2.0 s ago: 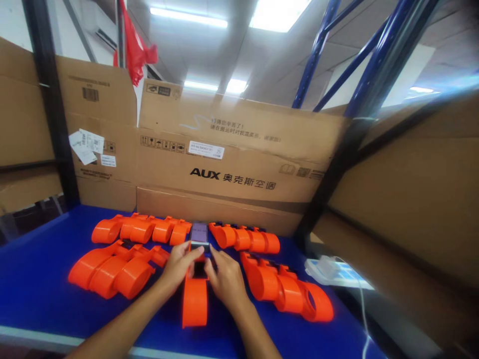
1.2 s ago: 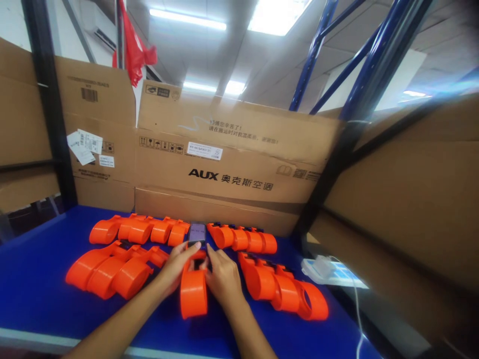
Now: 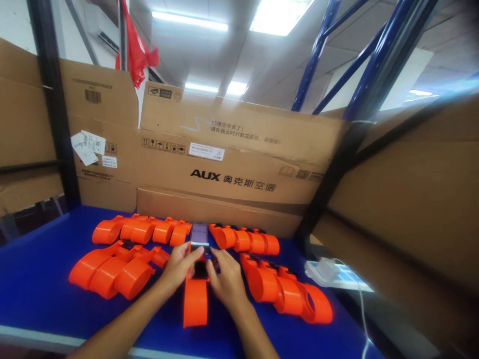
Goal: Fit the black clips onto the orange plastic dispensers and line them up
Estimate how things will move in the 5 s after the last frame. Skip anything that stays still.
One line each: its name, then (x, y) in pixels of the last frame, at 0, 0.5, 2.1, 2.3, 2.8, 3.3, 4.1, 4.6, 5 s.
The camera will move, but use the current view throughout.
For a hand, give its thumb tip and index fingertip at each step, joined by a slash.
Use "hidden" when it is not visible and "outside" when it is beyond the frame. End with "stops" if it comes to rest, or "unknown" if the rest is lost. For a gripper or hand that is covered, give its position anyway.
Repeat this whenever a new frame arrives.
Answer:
orange plastic dispenser: (195, 297) (188, 294) hidden (182, 281) (188, 292) (194, 300) (193, 287) (169, 262) (178, 261)
black clip: (199, 247) (196, 244) (215, 247) (204, 258) hidden hidden hidden hidden hidden
small metal blade: hidden hidden hidden hidden hidden (205, 247) (217, 242) (193, 262) (192, 259)
right hand: (211, 258)/(207, 247) (229, 245)/(225, 251) (218, 252)/(218, 243) (214, 260)/(210, 254) (214, 250)/(212, 245) (211, 249)/(211, 248) (226, 243)/(224, 244) (196, 261)/(195, 256) (206, 252)/(201, 248)

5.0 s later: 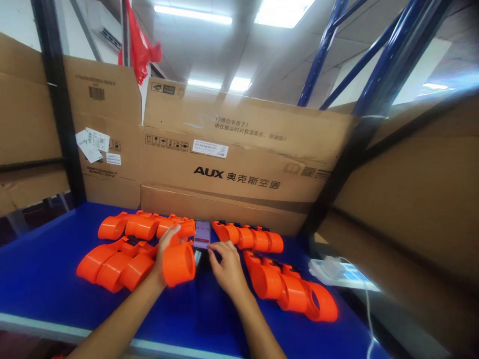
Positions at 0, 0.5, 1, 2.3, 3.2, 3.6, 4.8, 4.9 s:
orange plastic dispenser: (183, 258) (196, 257) (208, 245) (145, 266) (142, 281) stops
orange plastic dispenser: (94, 261) (94, 261) (94, 261) (93, 239) (150, 234) (183, 252) (226, 248) (226, 248)
black clip: hidden hidden hidden hidden (177, 208) (202, 223) (246, 232) (246, 232)
right hand: (210, 249)/(204, 245) (197, 277)/(206, 235) (205, 260)/(215, 231) (141, 283)/(146, 252) (174, 270)/(168, 265) (212, 230)/(210, 220) (242, 228)/(241, 224) (241, 229)/(241, 224)

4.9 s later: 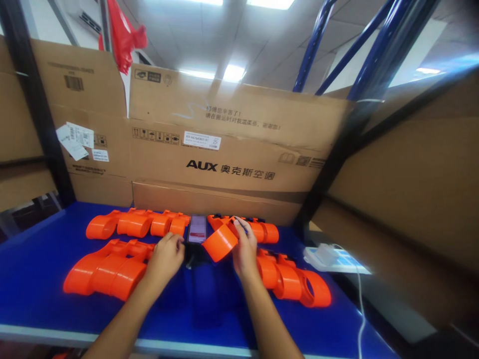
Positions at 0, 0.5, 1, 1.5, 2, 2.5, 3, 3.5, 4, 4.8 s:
orange plastic dispenser: (221, 241) (206, 263) (203, 264) (199, 274) (197, 273) (185, 262) (187, 266) (193, 274) (201, 284) (198, 281)
blue plastic dispenser half: hidden hidden hidden hidden hidden (219, 257) (220, 278) hidden hidden hidden
black clip: (241, 224) (223, 227) (204, 222) (203, 229) (202, 227) (191, 219) (194, 221) (199, 227) (203, 233) (199, 231)
left hand: (179, 242)/(184, 242) (203, 225)/(211, 224) (200, 228)/(201, 226) (203, 231)/(204, 231) (201, 228)/(202, 229) (184, 218)/(189, 225) (189, 222)/(188, 231) (197, 227)/(198, 230) (207, 236)/(207, 238) (202, 232)/(203, 235)
right hand: (236, 221)/(236, 216) (217, 228)/(221, 218) (213, 234)/(214, 231) (212, 246)/(217, 252) (212, 245)/(216, 252) (224, 236)/(221, 227) (227, 252)/(223, 249) (218, 241)/(216, 230) (212, 246)/(211, 229) (215, 246)/(209, 228)

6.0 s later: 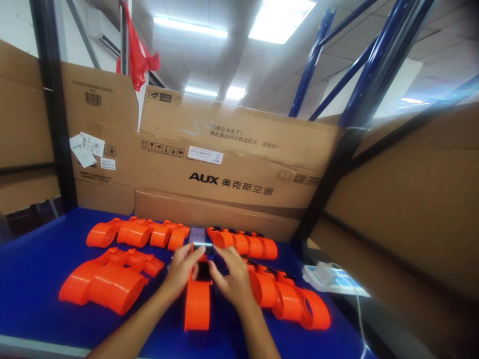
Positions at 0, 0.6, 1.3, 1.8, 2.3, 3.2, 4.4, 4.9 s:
orange plastic dispenser: (198, 301) (190, 296) (194, 296) (193, 297) (176, 276) (192, 303) (173, 273) (161, 259)
black clip: (202, 247) (198, 244) (199, 245) (210, 250) (202, 258) hidden hidden hidden
small metal blade: hidden hidden hidden hidden hidden (205, 249) (228, 238) (187, 265)
left hand: (204, 246)/(205, 253) (197, 240)/(198, 251) (200, 242)/(199, 251) (203, 244)/(203, 250) (177, 226)/(184, 238) (207, 252)/(205, 247) (180, 233)/(179, 234) (162, 223)/(161, 237)
right hand: (213, 261)/(211, 246) (232, 251)/(225, 253) (233, 248)/(230, 242) (213, 258)/(210, 246) (205, 261)/(202, 252) (210, 251)/(208, 248) (234, 241)/(232, 240) (193, 265)/(190, 268)

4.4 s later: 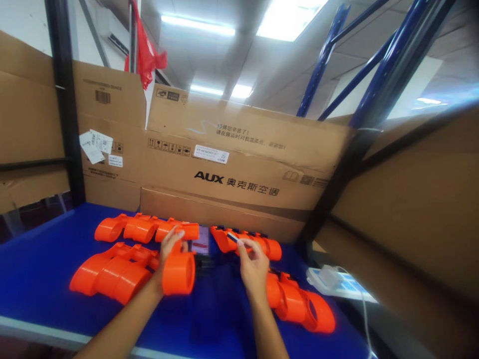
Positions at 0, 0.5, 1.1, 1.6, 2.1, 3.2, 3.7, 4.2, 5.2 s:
orange plastic dispenser: (178, 269) (166, 255) (183, 264) (207, 244) (207, 255) (142, 296) (142, 286) stops
orange plastic dispenser: (272, 290) (272, 290) (272, 290) (272, 290) (272, 290) (272, 290) (272, 290) (261, 285) (262, 264)
small metal blade: (233, 237) (191, 262) hidden hidden hidden hidden hidden hidden hidden
left hand: (185, 230)/(184, 232) (168, 220)/(167, 233) (183, 227)/(182, 227) (209, 254)/(199, 222) (168, 281)/(178, 257) (140, 313)/(155, 271) (139, 296)/(162, 268) (190, 348)/(206, 291) (214, 272)/(218, 250)
right hand: (238, 240)/(237, 239) (197, 263)/(194, 265) (203, 246)/(197, 236) (212, 244)/(212, 227) (213, 248)/(210, 240) (149, 275)/(150, 268) (215, 252)/(216, 246) (271, 307)/(254, 272) (263, 281)/(252, 247)

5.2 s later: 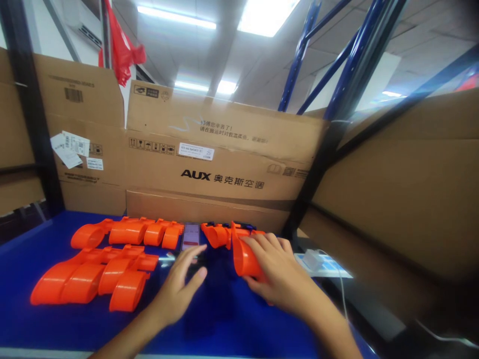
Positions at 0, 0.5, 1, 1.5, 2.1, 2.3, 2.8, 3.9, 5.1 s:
orange plastic dispenser: (247, 255) (197, 263) (196, 278) (198, 283) (196, 285) (193, 284) (179, 271) (193, 290) (200, 301)
blue plastic dispenser half: hidden hidden hidden hidden hidden (211, 276) (217, 262) hidden hidden
left hand: (203, 268)/(206, 246) (193, 236)/(195, 235) (198, 238)/(197, 231) (201, 241)/(203, 234) (199, 240)/(201, 235) (195, 237)/(197, 236) (180, 227)/(186, 237) (199, 243)/(198, 240) (202, 249)/(200, 255)
right hand: (250, 272)/(238, 241) (203, 267)/(201, 239) (210, 246)/(211, 254) (213, 251)/(216, 261) (212, 251)/(215, 262) (212, 249)/(214, 260) (224, 243)/(222, 241) (208, 254)/(212, 236) (210, 258)/(206, 241)

